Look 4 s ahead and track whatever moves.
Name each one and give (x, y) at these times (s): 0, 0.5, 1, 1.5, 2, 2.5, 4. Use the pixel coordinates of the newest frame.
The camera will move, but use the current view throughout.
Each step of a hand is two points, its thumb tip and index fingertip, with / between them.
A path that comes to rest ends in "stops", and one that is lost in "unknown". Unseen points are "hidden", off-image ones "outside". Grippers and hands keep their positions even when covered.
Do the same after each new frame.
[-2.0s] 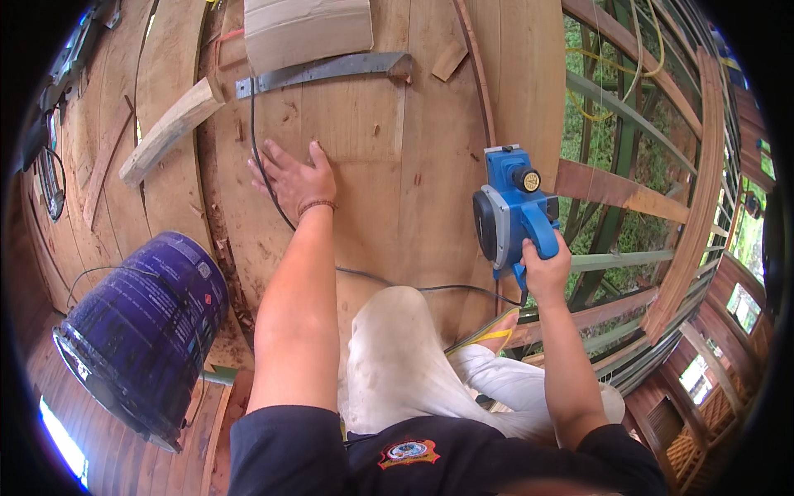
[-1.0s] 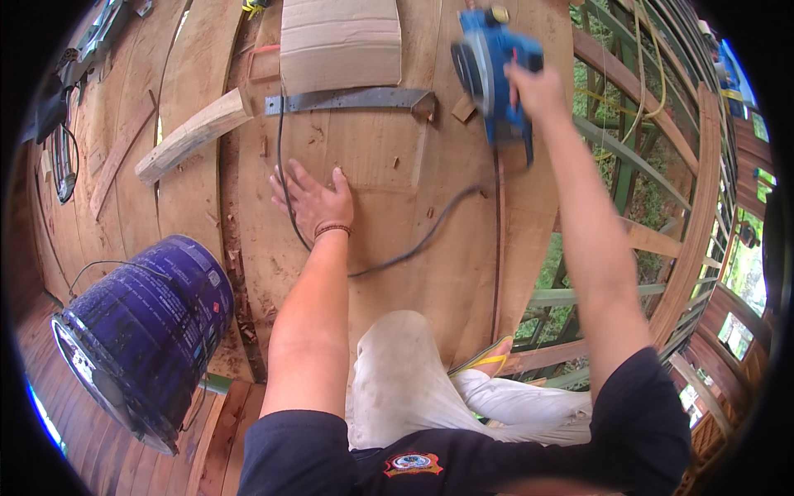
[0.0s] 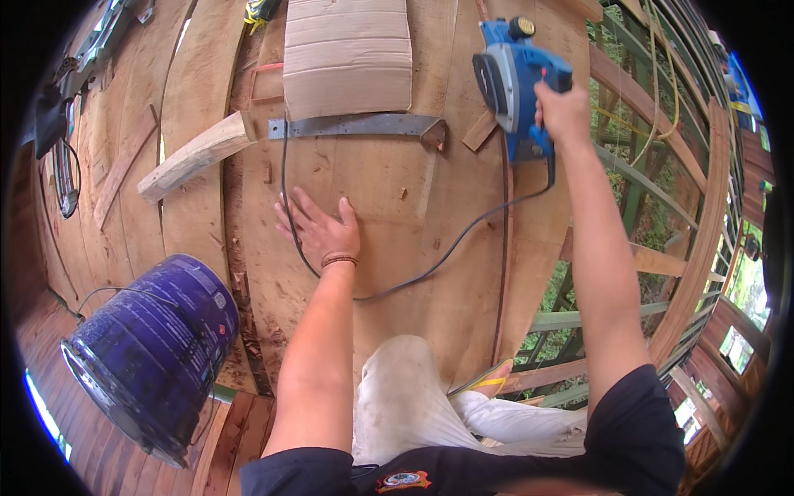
blue electric hand planer: (517, 84) (513, 89) (523, 222) (493, 4) (505, 64) (521, 280) (526, 208)
right hand: (534, 82)/(539, 88) (530, 90)/(532, 98) (534, 249)/(539, 243) outside (520, 54)/(523, 67) (526, 310)/(532, 302) (541, 226)/(545, 222)

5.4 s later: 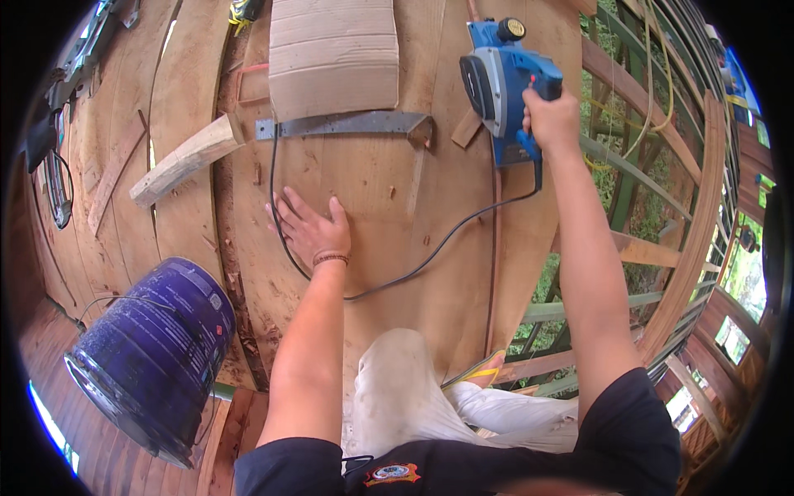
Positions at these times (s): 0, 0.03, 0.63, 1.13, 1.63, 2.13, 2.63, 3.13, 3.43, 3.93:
blue electric hand planer: (506, 89) (502, 73) (487, 4) (505, 278) (510, 200) (487, 15) (508, 116) (510, 274) (516, 167) (493, 8)
right hand: (524, 88)/(529, 92) (520, 70)/(526, 76) outside (510, 313)/(516, 310) (526, 228)/(530, 221) outside (530, 122)/(529, 125) (516, 307)/(521, 299) (531, 190)/(536, 185) outside

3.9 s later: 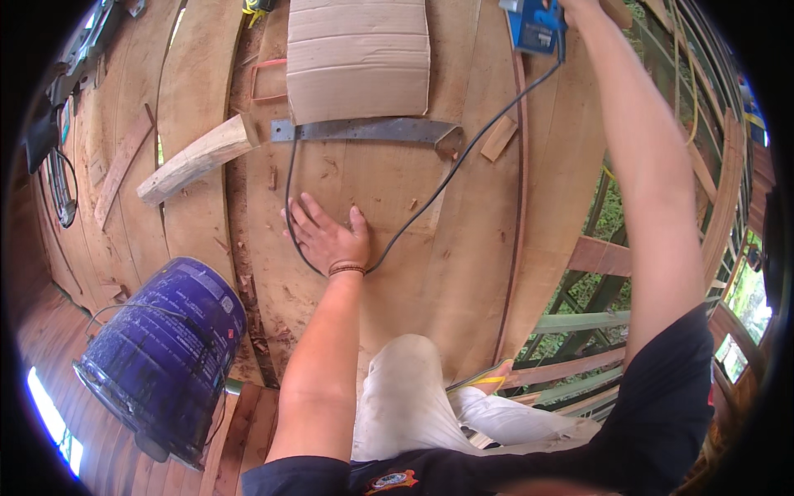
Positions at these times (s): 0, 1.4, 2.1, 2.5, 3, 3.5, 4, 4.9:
blue electric hand planer: (531, 17) (542, 99) (542, 65) (526, 305) (542, 202) (522, 8) (609, 104) (624, 394)
left hand: (350, 210)/(301, 194) (354, 209)/(302, 194) (354, 208)/(303, 193) (352, 200)/(299, 187) (352, 203)/(301, 190) (354, 212)/(303, 196) (354, 210)/(302, 193) (349, 202)/(306, 176)
right hand: outside (564, 107)/(568, 108) (565, 66)/(564, 70) (529, 335)/(536, 323) (555, 231)/(558, 223) outside (641, 118)/(636, 106) (612, 430)/(631, 404)

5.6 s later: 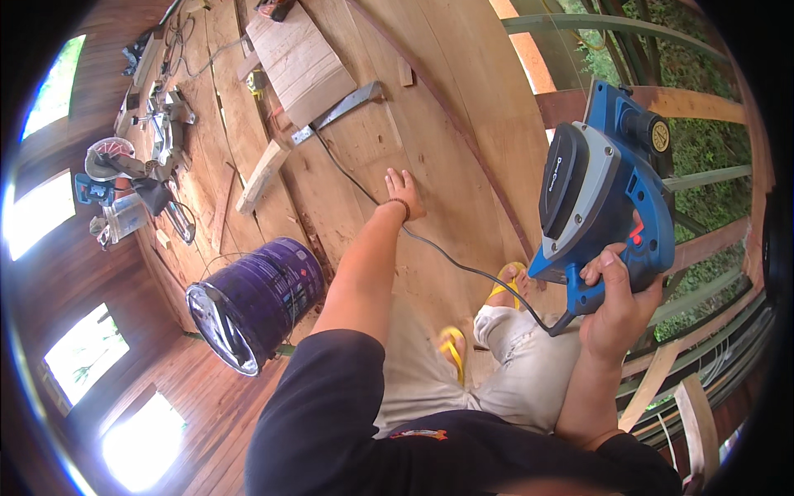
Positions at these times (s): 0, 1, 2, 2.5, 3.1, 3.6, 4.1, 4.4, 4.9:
blue electric hand planer: (605, 198) (647, 328) (634, 334) (630, 333) (625, 330) (622, 324) stops
long thin wooden strip: (459, 130) (477, 143) (476, 151) (472, 154) (468, 147) (466, 149) (467, 146) (465, 147) (471, 150)
left hand: (427, 215)/(400, 172) (491, 161)/(476, 155) (478, 151)/(475, 143) (474, 150)/(472, 143) (477, 155)/(474, 150) (478, 157)/(477, 158) (478, 154)/(477, 151) (476, 152)/(473, 146) (484, 155)/(475, 153)
right hand: (607, 251)/(632, 214) (628, 395)/(667, 360) (618, 400)/(663, 357) (617, 404)/(661, 359) (614, 398)/(659, 352) (615, 386)/(656, 347) stops

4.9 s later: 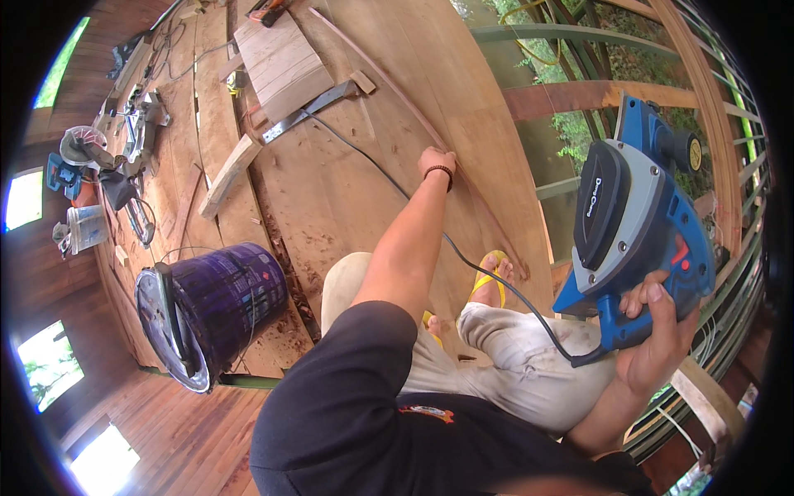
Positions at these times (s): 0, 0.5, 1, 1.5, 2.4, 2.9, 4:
blue electric hand planer: (635, 226) (639, 230) (623, 200) (673, 224) (584, 60) (466, 139) (457, 141)
long thin wooden strip: (442, 145) (446, 149) (426, 100) stops
left hand: (453, 155)/(443, 156) (447, 152)/(440, 158) (371, 212)/(330, 192) (377, 224)/(335, 192) (371, 231)/(328, 196) (367, 234)/(327, 198) (320, 147)/(286, 156)
right hand: (657, 287)/(673, 242) (658, 291)/(669, 258) (638, 251)/(652, 231) (692, 320)/(703, 300) (655, 103)/(649, 67) (477, 133)/(486, 132) (469, 151)/(477, 152)

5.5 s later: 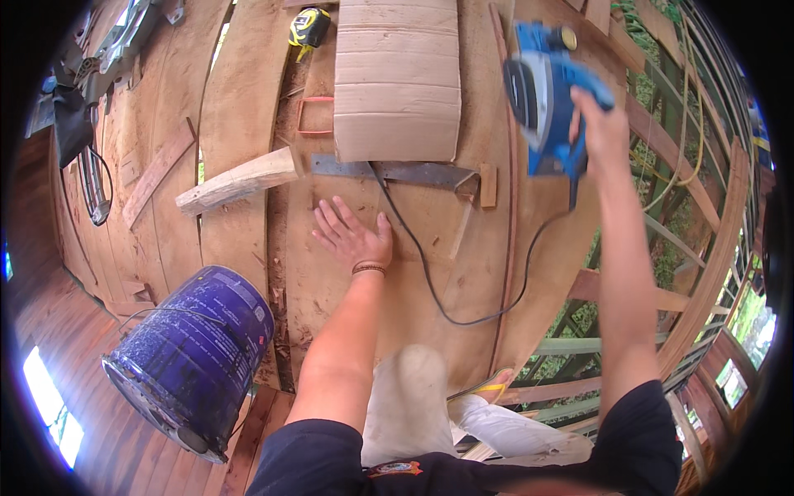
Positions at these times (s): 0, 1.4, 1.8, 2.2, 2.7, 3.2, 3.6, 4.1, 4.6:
blue electric hand planer: (550, 99) (524, 130) (523, 29) (673, 290) (626, 443) (606, 463) (609, 455) stops
long thin wooden strip: (514, 192) (514, 192) (514, 192) (514, 192) (493, 223) (501, 198) (515, 176) (603, 163) (546, 268)
left hand: (380, 215)/(333, 196) (380, 212)/(333, 194) (381, 217)/(333, 197) (380, 209)/(334, 192) (497, 261)/(477, 248) (519, 226)/(516, 218) (541, 211)/(536, 203) (625, 246)/(632, 230) (560, 311)/(560, 308)
right hand: (571, 91)/(571, 104) (541, 124)/(544, 135) outside/(546, 10) (713, 323)/(699, 302) (620, 493)/(628, 464) outside/(606, 482) outside/(608, 474) outside/(608, 472) outside/(602, 478)

